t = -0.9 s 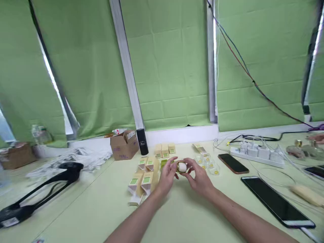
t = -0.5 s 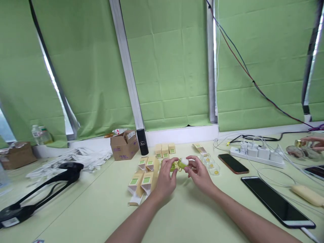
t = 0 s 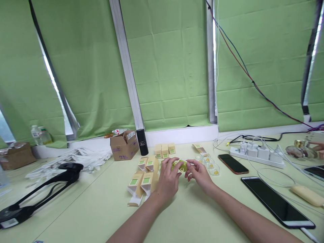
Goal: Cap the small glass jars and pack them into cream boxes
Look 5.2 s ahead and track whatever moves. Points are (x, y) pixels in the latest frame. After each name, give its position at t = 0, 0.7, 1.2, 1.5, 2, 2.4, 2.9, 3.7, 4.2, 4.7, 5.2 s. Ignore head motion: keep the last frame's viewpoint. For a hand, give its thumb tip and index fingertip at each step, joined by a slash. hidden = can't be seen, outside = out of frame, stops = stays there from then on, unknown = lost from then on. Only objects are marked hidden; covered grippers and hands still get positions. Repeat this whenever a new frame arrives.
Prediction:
green cap with white insert: (182, 165) (181, 164) (176, 161) (174, 160) (173, 160) (171, 159) (171, 159) (175, 160) (178, 162) (180, 164) (180, 166)
small clear glass jar: hidden (205, 168) (205, 168) (208, 168) (199, 176) (191, 163) (187, 166) (184, 169) stops
left hand: (176, 172)/(184, 164) (181, 169)/(179, 162) (176, 160)/(177, 164) (175, 160)/(176, 162) (173, 160)/(175, 162) (172, 159)/(173, 161) (172, 159)/(173, 160) (175, 161)/(175, 159) (178, 165)/(177, 161) (180, 166)/(179, 164) (181, 168)/(180, 164)
right hand: (187, 163)/(185, 163) (191, 162)/(187, 168) (209, 165)/(207, 164) (217, 172)/(212, 169) (207, 183)/(198, 170) (195, 167)/(188, 158) (191, 171)/(187, 159) (184, 175)/(185, 164) stops

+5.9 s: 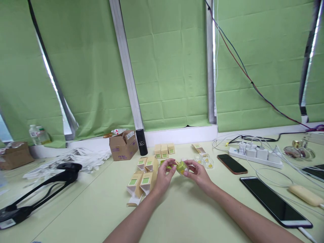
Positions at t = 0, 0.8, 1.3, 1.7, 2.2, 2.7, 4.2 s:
green cap with white insert: (181, 167) (181, 165) (187, 162) (185, 163) (181, 166) (179, 170) (185, 181)
small clear glass jar: (182, 169) (182, 168) (188, 164) (187, 164) (183, 168) (181, 171) (186, 186)
left hand: (176, 166)/(175, 161) (180, 169)/(179, 164) (175, 164)/(176, 163) (177, 165)/(177, 164) (184, 172)/(178, 160) (178, 176)/(181, 165) (189, 184)/(187, 175)
right hand: (184, 173)/(184, 164) (184, 169)/(183, 161) (192, 161)/(188, 162) (191, 162)/(188, 160) (183, 173)/(186, 159) (186, 177)/(186, 161) (199, 152)/(196, 153)

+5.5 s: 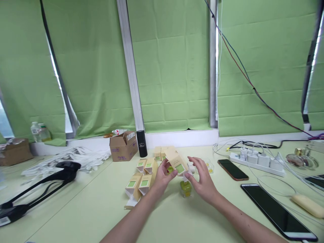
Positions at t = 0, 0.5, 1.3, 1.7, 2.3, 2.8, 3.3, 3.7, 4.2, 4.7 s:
cream box with green label: (176, 161) (180, 164) (182, 181) (182, 177) (186, 155) (182, 165) (184, 167) stops
left hand: (178, 170)/(175, 158) (182, 174)/(175, 160) (174, 178)/(175, 178) (178, 178)/(178, 170) (182, 162)/(174, 148) (177, 163)/(173, 156) (182, 171)/(179, 161) stops
right hand: (187, 172)/(188, 158) (190, 174)/(188, 160) (193, 177)/(185, 174) (193, 176)/(187, 167) (190, 167)/(187, 157) (188, 171)/(186, 159) (190, 170)/(187, 161) (191, 169)/(186, 160) (189, 171)/(186, 160) (188, 170)/(186, 161)

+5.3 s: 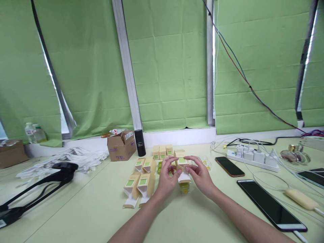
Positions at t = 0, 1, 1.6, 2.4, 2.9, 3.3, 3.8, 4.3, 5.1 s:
cream box with green label: (182, 166) (181, 163) (180, 163) (179, 162) (180, 162) (180, 162) (179, 162) (179, 162) (175, 156)
left hand: (181, 169)/(179, 160) (180, 169)/(177, 157) (178, 166)/(175, 159) (179, 169)/(175, 159) (180, 170)/(176, 160) (181, 169)/(175, 160) (181, 167)/(175, 161) (180, 167)/(175, 162) (175, 165)/(170, 154)
right hand: (186, 167)/(185, 159) (187, 166)/(184, 158) (188, 169)/(183, 160) (186, 170)/(183, 160) (186, 169)/(183, 160) (187, 167)/(183, 160) (187, 168)/(182, 161) (187, 167)/(182, 160) (185, 177)/(184, 156)

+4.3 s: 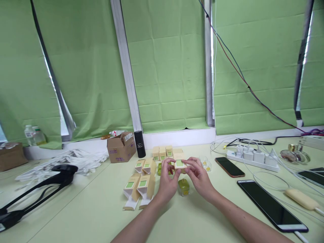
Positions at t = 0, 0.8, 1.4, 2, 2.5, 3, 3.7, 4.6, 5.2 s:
green cap with white insert: (183, 184) (183, 184) (182, 184) (188, 178) (190, 176) (190, 176) (190, 176) (194, 161) (185, 160)
small clear glass jar: (184, 190) (184, 190) (184, 189) (189, 183) (190, 180) (190, 180) (190, 180) (192, 164) (183, 162)
cream box with green label: (179, 163) (175, 156) (171, 162) (175, 170) (178, 176) (178, 177) (179, 176) stops
left hand: (180, 168)/(175, 163) (175, 166)/(170, 155) (172, 165)/(166, 159) (173, 174)/(171, 164) (176, 179)/(172, 164) (174, 172)/(178, 172) (173, 167)/(173, 162) (171, 176)/(174, 162) (172, 177)/(175, 162)
right hand: (187, 168)/(182, 161) (185, 178)/(184, 157) (184, 183)/(177, 172) (192, 184)/(186, 172) (194, 184)/(188, 171) (194, 186)/(189, 173) (195, 183)/(188, 171) (194, 166)/(193, 160) (189, 163)/(189, 155)

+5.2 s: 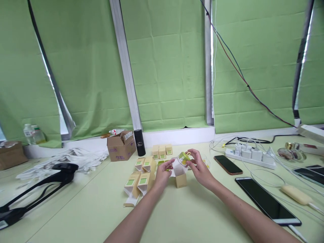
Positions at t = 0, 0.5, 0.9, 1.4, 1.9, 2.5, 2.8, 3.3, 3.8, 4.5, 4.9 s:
green cap with white insert: (185, 158) (185, 160) (181, 167) (180, 171) (180, 174) stops
small clear glass jar: (183, 160) (183, 163) (180, 171) (180, 174) hidden hidden hidden hidden hidden hidden hidden
left hand: (172, 174)/(175, 160) (172, 175)/(174, 160) (172, 176)/(175, 160) (172, 176)/(175, 159) (173, 175)/(175, 159) (172, 176)/(175, 159) (173, 175)/(175, 159) (173, 172)/(176, 160) (179, 170)/(175, 160) stops
right hand: (188, 161)/(188, 153) (187, 165)/(187, 157) (185, 172)/(182, 165) (183, 171)/(181, 172) (182, 171)/(180, 174) (182, 172)/(179, 176) (187, 164)/(183, 166) (189, 164)/(188, 164) (189, 165)/(189, 165) (187, 167)/(188, 168) (184, 168)/(187, 169)

